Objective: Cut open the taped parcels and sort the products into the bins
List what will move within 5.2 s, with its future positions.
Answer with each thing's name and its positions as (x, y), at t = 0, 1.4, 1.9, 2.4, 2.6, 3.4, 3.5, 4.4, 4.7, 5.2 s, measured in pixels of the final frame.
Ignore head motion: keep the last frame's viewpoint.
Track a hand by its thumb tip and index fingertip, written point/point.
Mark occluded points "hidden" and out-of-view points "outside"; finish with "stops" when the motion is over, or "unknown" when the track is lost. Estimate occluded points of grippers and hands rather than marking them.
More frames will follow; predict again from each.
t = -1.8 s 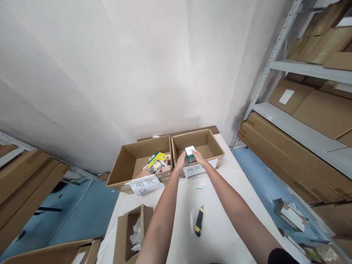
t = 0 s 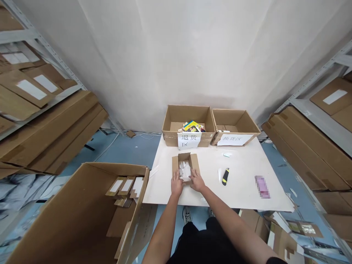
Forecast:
open cardboard box with white packing paper: (185, 169) outside hidden hidden hidden hidden hidden hidden hidden hidden
small taped cardboard parcel with white label: hidden hidden hidden hidden hidden (85, 250) (85, 250) (113, 235) (97, 239) (63, 227)
left hand: (186, 185)/(186, 184) outside outside (250, 171)/(250, 161) (211, 178)/(208, 167) (92, 252)/(81, 246) (94, 251)/(82, 246) (123, 236)/(110, 239) (110, 239)/(96, 244) (84, 240)/(64, 236)
right hand: (191, 186)/(187, 178) outside outside (266, 172)/(265, 163) (227, 173)/(224, 163) (101, 218)/(90, 213) (98, 219)/(88, 215) (125, 228)/(117, 227) (113, 231)/(104, 230) (96, 226)/(81, 219)

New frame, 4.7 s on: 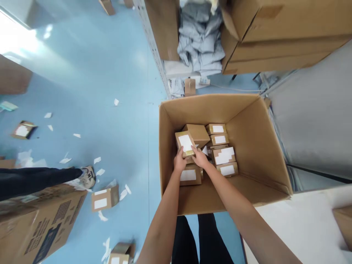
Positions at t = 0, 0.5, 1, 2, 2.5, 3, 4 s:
small taped cardboard parcel with white label: (185, 144) (243, 159) hidden outside outside outside outside
left hand: (188, 159)/(183, 146) (225, 194)/(231, 166) outside outside outside outside outside
right hand: (193, 157)/(191, 146) (241, 198)/(250, 173) outside outside outside unknown

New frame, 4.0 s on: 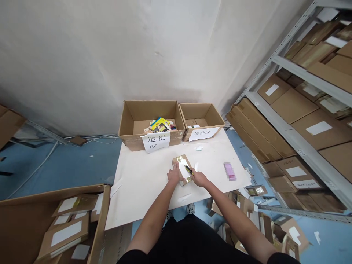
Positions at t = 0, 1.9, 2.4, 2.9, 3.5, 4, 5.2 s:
black and yellow utility knife: (189, 171) (199, 187) (202, 163) (208, 170) (209, 175) (200, 162) (203, 170)
left hand: (184, 181)/(179, 162) (186, 180)/(179, 163) (190, 178)/(181, 170) (193, 175)/(190, 166) (191, 174)/(190, 167) (180, 176)/(177, 170) (186, 175)/(184, 166)
right hand: (192, 176)/(190, 168) (198, 187)/(199, 185) (195, 168)/(200, 167) (204, 167)/(206, 171) (204, 173)/(206, 178) (191, 165)/(196, 165) (199, 167)/(202, 173)

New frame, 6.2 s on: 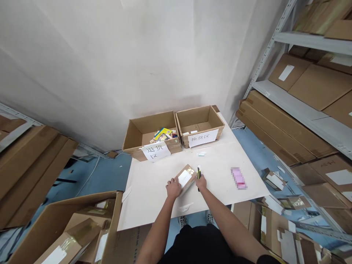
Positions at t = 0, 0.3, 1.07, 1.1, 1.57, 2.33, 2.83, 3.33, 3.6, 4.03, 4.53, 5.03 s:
small taped cardboard parcel with white label: (185, 178) (190, 179) (174, 177) (174, 178) (175, 178) (176, 177) stops
black and yellow utility knife: (199, 175) (199, 174) (182, 182) (181, 183) (179, 173) (178, 178) (193, 181) (195, 182) (197, 182) (197, 181) (196, 183) (194, 176)
left hand: (179, 183)/(177, 178) (186, 188)/(185, 180) (169, 187)/(165, 179) (169, 187)/(165, 179) (176, 186)/(171, 172) (175, 186)/(171, 172) (177, 186)/(175, 173) (179, 182)/(177, 176) (179, 183)/(180, 174) (179, 182)/(180, 174) (177, 178)/(178, 172) (173, 182)/(175, 180)
right hand: (194, 176)/(196, 177) (198, 168)/(199, 172) (182, 177)/(181, 178) (181, 178)/(180, 178) (178, 173)/(179, 176) (180, 184)/(182, 181) (190, 184)/(195, 185) unknown

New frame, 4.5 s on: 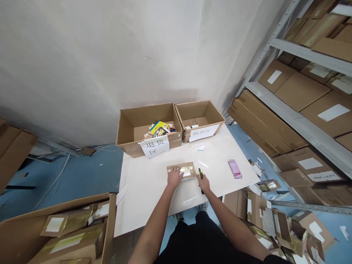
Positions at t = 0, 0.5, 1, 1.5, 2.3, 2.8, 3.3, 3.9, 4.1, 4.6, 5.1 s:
small taped cardboard parcel with white label: (181, 172) (182, 172) (178, 171) (181, 174) (180, 174) (183, 172) (181, 173) (183, 175) (183, 176) (186, 175) (187, 178)
black and yellow utility knife: (201, 176) (198, 169) (196, 163) (201, 173) (202, 175) (195, 178) (197, 176) (199, 173) stops
left hand: (182, 173)/(180, 167) (177, 177)/(178, 175) (179, 182)/(178, 172) (185, 179)/(184, 170) (185, 180)/(184, 171) (180, 175)/(175, 167) (178, 173)/(171, 173) (176, 175)/(176, 180) (176, 177)/(176, 179) (181, 181)/(184, 178) (187, 190)/(187, 184)

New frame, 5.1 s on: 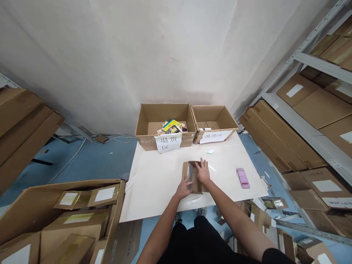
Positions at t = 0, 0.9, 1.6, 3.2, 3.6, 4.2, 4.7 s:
small taped cardboard parcel with white label: (194, 177) (195, 176) (195, 176) (177, 170) (158, 171) (156, 175) (156, 175)
pale pink wrapped product box: (191, 173) (192, 175) (193, 176) (183, 163) (188, 172) (191, 171) (190, 168)
left hand: (193, 190)/(193, 184) (189, 193)/(191, 180) (189, 193)/(191, 184) (173, 188)/(174, 187) (152, 190)/(153, 187) (183, 187)/(187, 178) (180, 196)/(183, 183)
right hand: (199, 172)/(195, 162) (189, 175)/(191, 163) (194, 178)/(193, 170) (187, 172)/(184, 160) (193, 174)/(193, 164) (202, 180)/(202, 173) (187, 176)/(185, 178)

